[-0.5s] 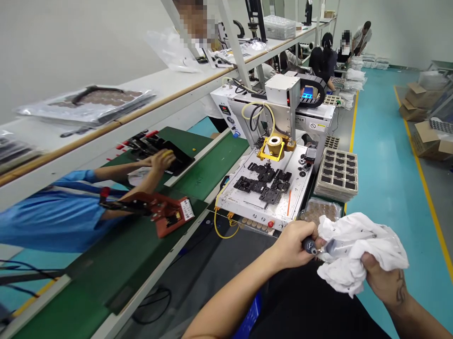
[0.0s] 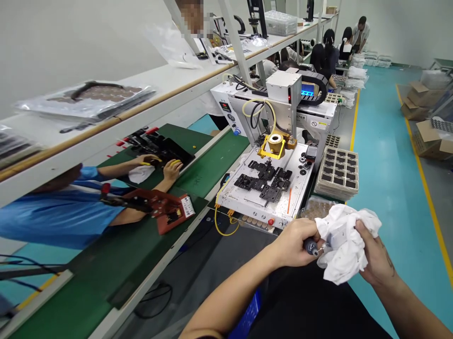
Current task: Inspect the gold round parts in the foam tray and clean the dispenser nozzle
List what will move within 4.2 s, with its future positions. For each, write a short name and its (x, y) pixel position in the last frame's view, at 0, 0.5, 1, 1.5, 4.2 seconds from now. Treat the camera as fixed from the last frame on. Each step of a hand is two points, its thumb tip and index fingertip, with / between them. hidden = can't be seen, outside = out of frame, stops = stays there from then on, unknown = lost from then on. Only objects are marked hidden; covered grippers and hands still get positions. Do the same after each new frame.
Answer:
white cleaning cloth: (345, 243) (341, 242) (347, 241) (377, 234) (364, 254)
dark glue dispenser syringe: (311, 247) (313, 248) (313, 246) (312, 235) (310, 246)
left hand: (322, 247)/(312, 247) (322, 250)/(319, 251) (323, 245)/(314, 246) (323, 241)/(316, 234) (327, 245)/(314, 249)
right hand: (355, 220)/(343, 212) (346, 214)/(334, 213) (356, 213)/(341, 212) (369, 223)/(373, 216) (353, 253)/(351, 245)

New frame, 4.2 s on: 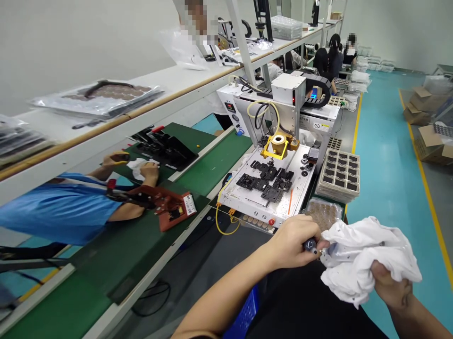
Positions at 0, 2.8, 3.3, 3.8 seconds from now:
white cleaning cloth: (365, 256) hidden hidden (373, 263)
left hand: (327, 245)/(315, 249) (333, 254)/(320, 254) stops

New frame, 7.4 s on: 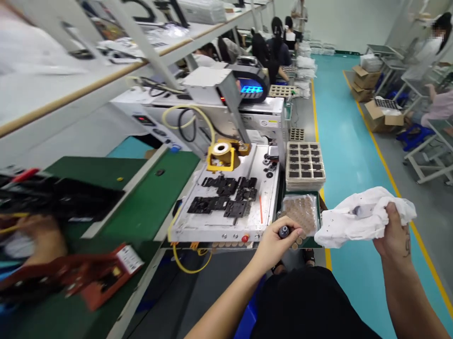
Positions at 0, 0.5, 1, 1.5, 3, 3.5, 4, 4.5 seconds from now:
white cleaning cloth: (361, 217) outside outside (411, 220) (218, 203) (214, 196) (212, 193) (209, 191)
dark glue dispenser syringe: (285, 232) (331, 209) (342, 213) (322, 224) (177, 288) (195, 250) (182, 261) (207, 254)
left hand: (303, 229)/(300, 232) (342, 211)/(336, 212) (360, 215)/(351, 217) (344, 225)/(335, 229) (192, 270)/(201, 270) (207, 239)/(213, 237) (190, 249)/(200, 241) (201, 244)/(210, 237)
right hand: (386, 203)/(383, 195) outside outside/(447, 223) (401, 210)/(395, 196) (228, 191)/(231, 188) (233, 196)/(237, 185) unknown

